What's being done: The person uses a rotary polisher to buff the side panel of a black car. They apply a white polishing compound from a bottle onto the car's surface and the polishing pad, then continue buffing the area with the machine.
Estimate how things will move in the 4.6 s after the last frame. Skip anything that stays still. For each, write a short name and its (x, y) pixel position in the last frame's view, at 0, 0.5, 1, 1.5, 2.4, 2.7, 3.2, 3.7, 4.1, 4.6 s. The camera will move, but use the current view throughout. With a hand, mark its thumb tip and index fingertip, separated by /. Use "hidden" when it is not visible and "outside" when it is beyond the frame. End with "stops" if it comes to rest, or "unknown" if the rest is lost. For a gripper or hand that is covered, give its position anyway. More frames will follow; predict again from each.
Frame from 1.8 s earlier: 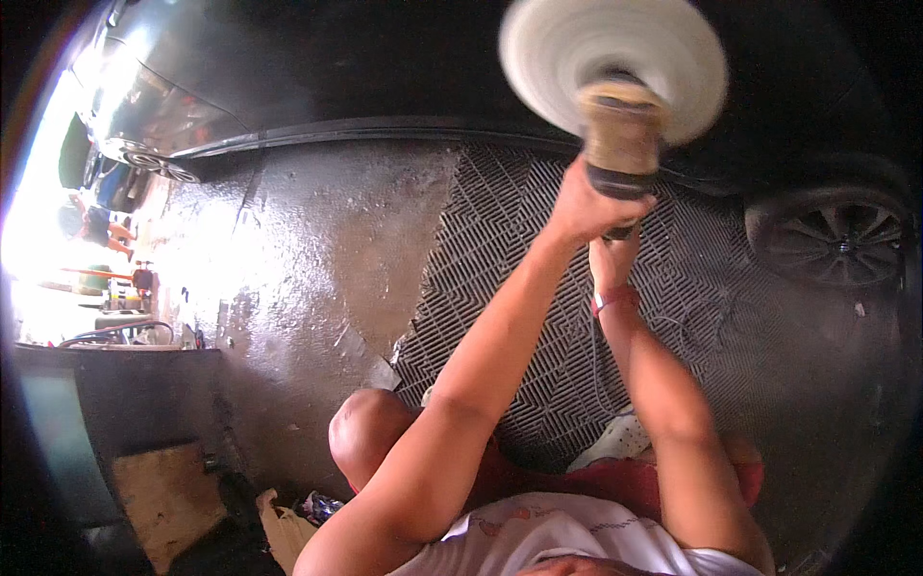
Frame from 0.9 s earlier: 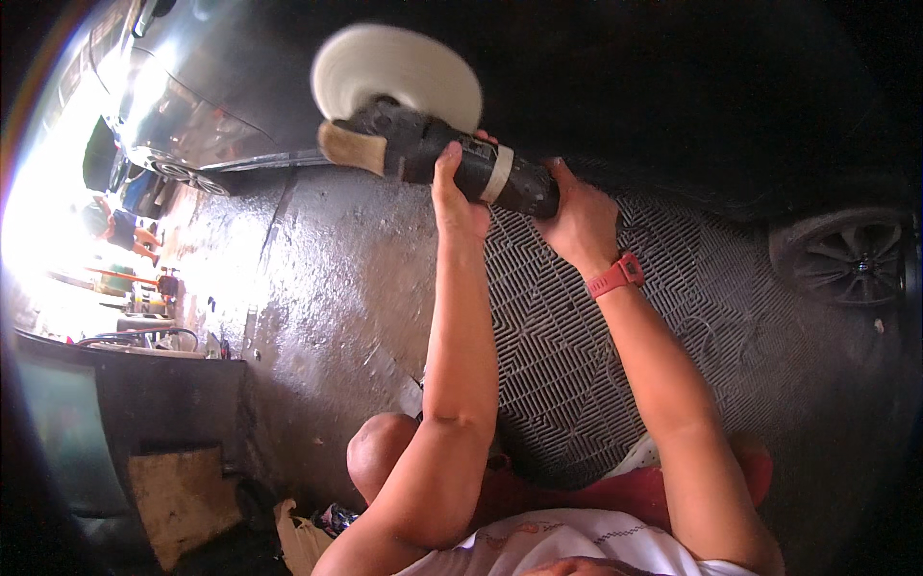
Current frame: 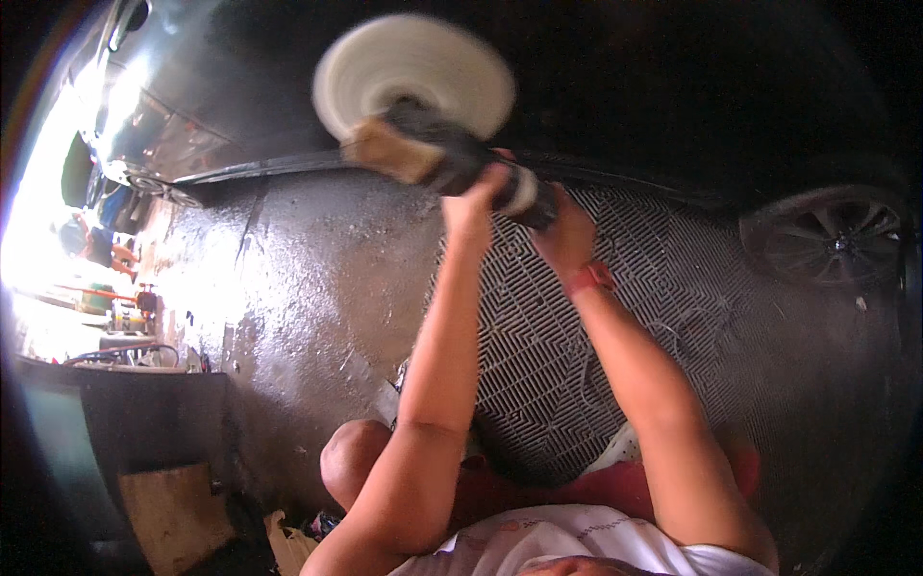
rotary polisher with white pad: (425, 137) (507, 198) (719, 261) (473, 192) (685, 245) (757, 224) (650, 233) (640, 166) (554, 202) (768, 179)
left hand: (499, 170)/(497, 159) (546, 194)/(553, 192) (752, 315)/(739, 301) (542, 198)/(530, 193) (735, 305)/(726, 292) (786, 308)/(771, 273) (712, 281)/(705, 273) (719, 233)/(704, 206) (615, 220)/(608, 210) (759, 266)/(731, 189)
right hand: (537, 210)/(541, 193) (628, 247)/(624, 223) (729, 362)/(741, 347) (582, 242)/(585, 220) (710, 340)/(723, 320) (742, 324)/(754, 310) (701, 318)/(713, 295) (690, 259)/(707, 229) (652, 258)/(654, 230) (645, 254)/(657, 233)

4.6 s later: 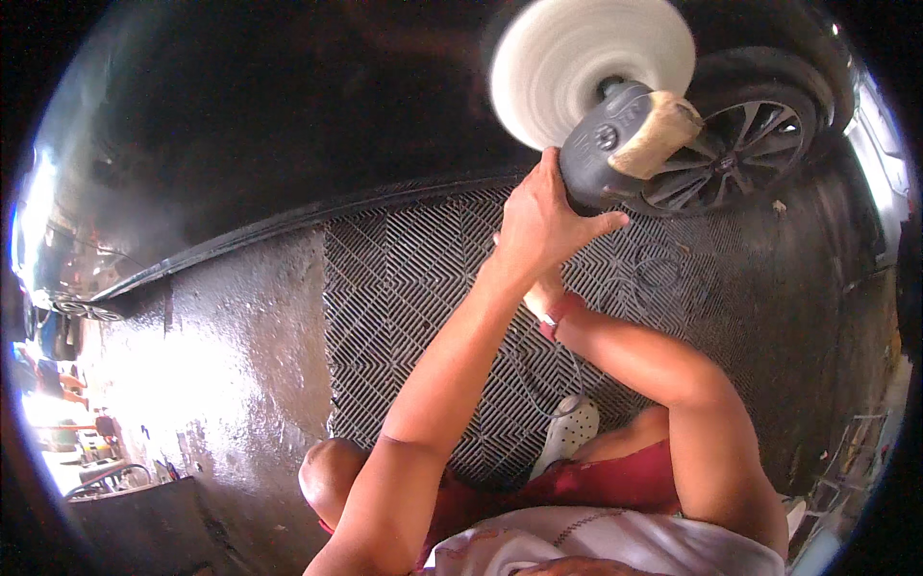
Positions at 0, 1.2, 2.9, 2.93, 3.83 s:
rotary polisher with white pad: (606, 130) (479, 98) (561, 9) (596, 26) (544, 119)
left hand: (615, 221)/(562, 156) (530, 182)/(495, 152) (597, 103)/(494, 47) (617, 124)/(518, 62) (556, 209)/(504, 156)
right hand: (499, 251)/(508, 225) (455, 248)/(486, 204) (430, 253)/(498, 178) (444, 259)/(503, 193) (461, 256)/(472, 224)

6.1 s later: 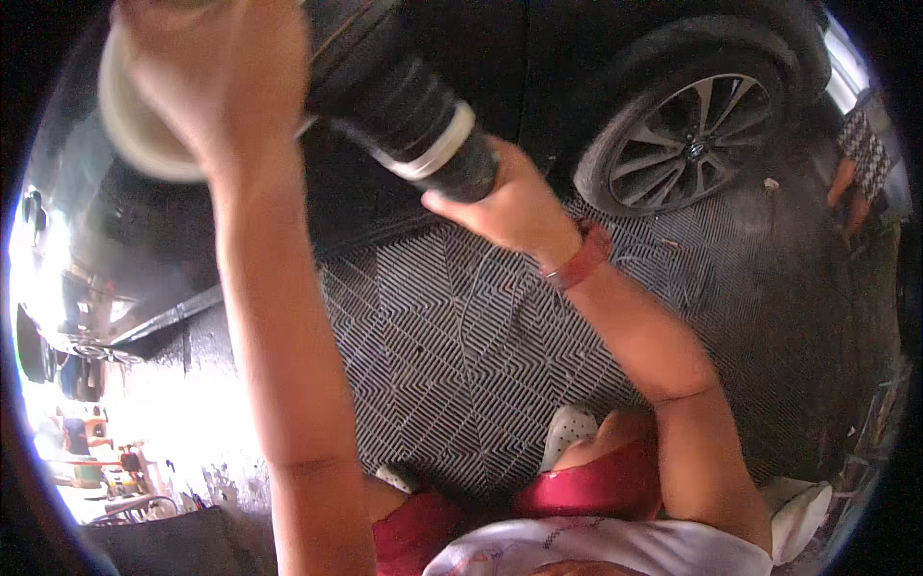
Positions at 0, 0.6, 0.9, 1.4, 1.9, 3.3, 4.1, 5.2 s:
rotary polisher with white pad: (339, 84) (554, 146) (546, 201) (484, 242) (310, 294) (357, 301) (567, 254) (520, 233)
left hand: outside (523, 103)/(508, 100) (520, 187)/(504, 188) (451, 235)/(442, 241) (252, 288)/(256, 296) (306, 298)/(317, 302) (537, 228)/(526, 229) (470, 226)/(465, 231)
right hand: (421, 216)/(432, 170) (641, 204)/(648, 165) (640, 238)/(644, 195) (571, 256)/(568, 230) (409, 276)/(407, 261) (454, 275)/(438, 257) (649, 301)/(657, 269) (613, 265)/(617, 231)

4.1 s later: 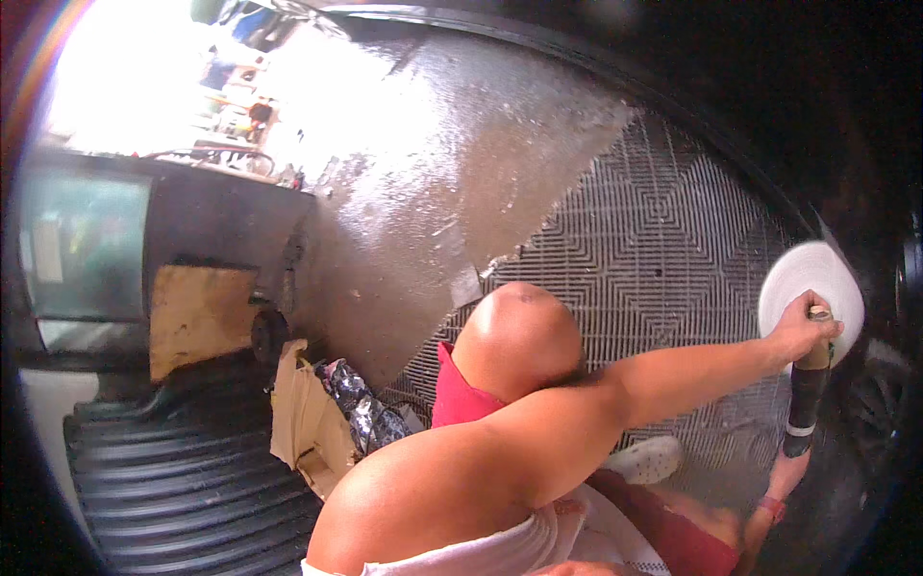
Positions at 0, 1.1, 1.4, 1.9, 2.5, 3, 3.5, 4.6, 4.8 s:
rotary polisher with white pad: (810, 348) (824, 308) (832, 309) (611, 100) (688, 116) (779, 179) (535, 19) (591, 12) outside
left hand: (838, 329)/(827, 309) (839, 288)/(825, 276) (849, 285)/(834, 278) (533, 39)/(544, 64) (605, 68)/(611, 85) (719, 133)/(700, 114) outside outside outside
right hand: (788, 443)/(814, 433) (815, 402)/(842, 387) (814, 394)/(838, 380) (701, 204)/(713, 165) (797, 261)/(811, 201) (848, 359)/(876, 307) (690, 127)/(693, 82) (638, 152)/(666, 131) (582, 95)/(608, 41)

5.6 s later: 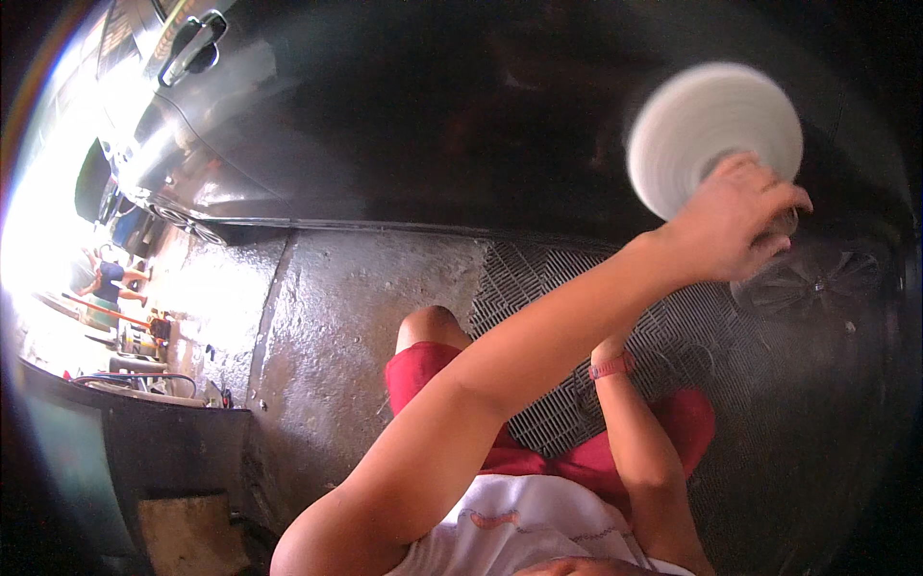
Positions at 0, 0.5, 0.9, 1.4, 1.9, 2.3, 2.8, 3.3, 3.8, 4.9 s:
rotary polisher with white pad: (714, 187) (337, 154) (424, 106) (752, 139) (362, 79) (281, 159) (328, 91) (698, 121) (484, 45) (788, 137)
left hand: (781, 246)/(798, 203) (255, 118)/(246, 109) (342, 17)/(318, 6) (853, 161)/(852, 112) outside (211, 115)/(209, 114) (244, 52)/(236, 50) (795, 104)/(781, 47) outside unknown
right hand: (594, 296)/(611, 278) (434, 263)/(457, 195) (476, 268)/(529, 182) (638, 272)/(679, 255) (448, 231)/(481, 161) (385, 262)/(399, 174) (439, 227)/(468, 138) (599, 256)/(645, 232) (502, 239)/(558, 179) (691, 295)/(735, 250)

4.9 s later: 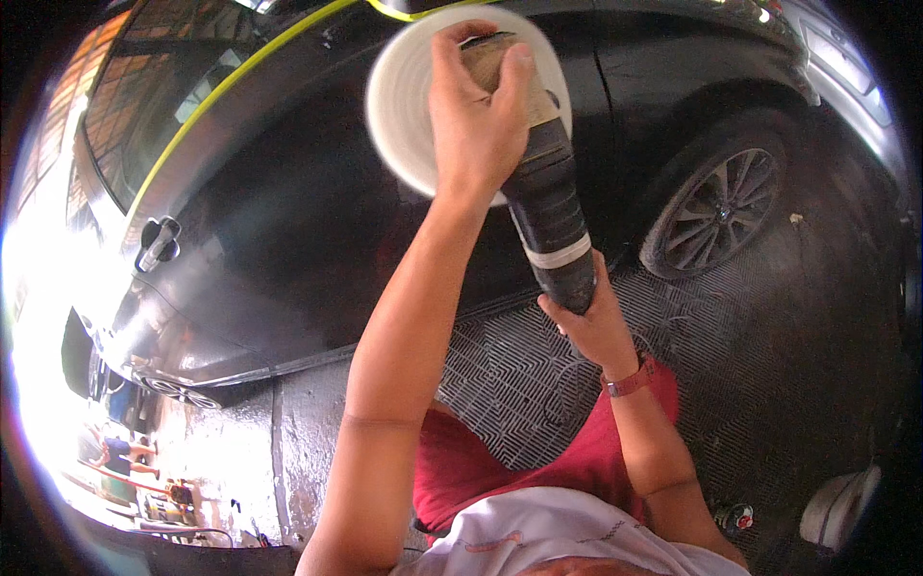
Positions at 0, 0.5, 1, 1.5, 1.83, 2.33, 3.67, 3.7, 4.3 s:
rotary polisher with white pad: (526, 151) (639, 140) (363, 252) (561, 194) (513, 202) (479, 213) (482, 202) (502, 191) (555, 122)
left hand: (529, 51)/(492, 33) (682, 70)/(663, 41) (304, 211)/(283, 201) (593, 151)/(574, 124) (572, 15)/outside (562, 2)/outside outside outside (582, 65)/(535, 5)
right hand: (545, 301)/(572, 247) (593, 269)/(613, 247) (452, 346)/(464, 286) (524, 317)/(558, 282) (505, 315)/(540, 277) (492, 325)/(528, 287) (487, 326)/(521, 283) (497, 318)/(531, 276) (526, 273)/(555, 228)

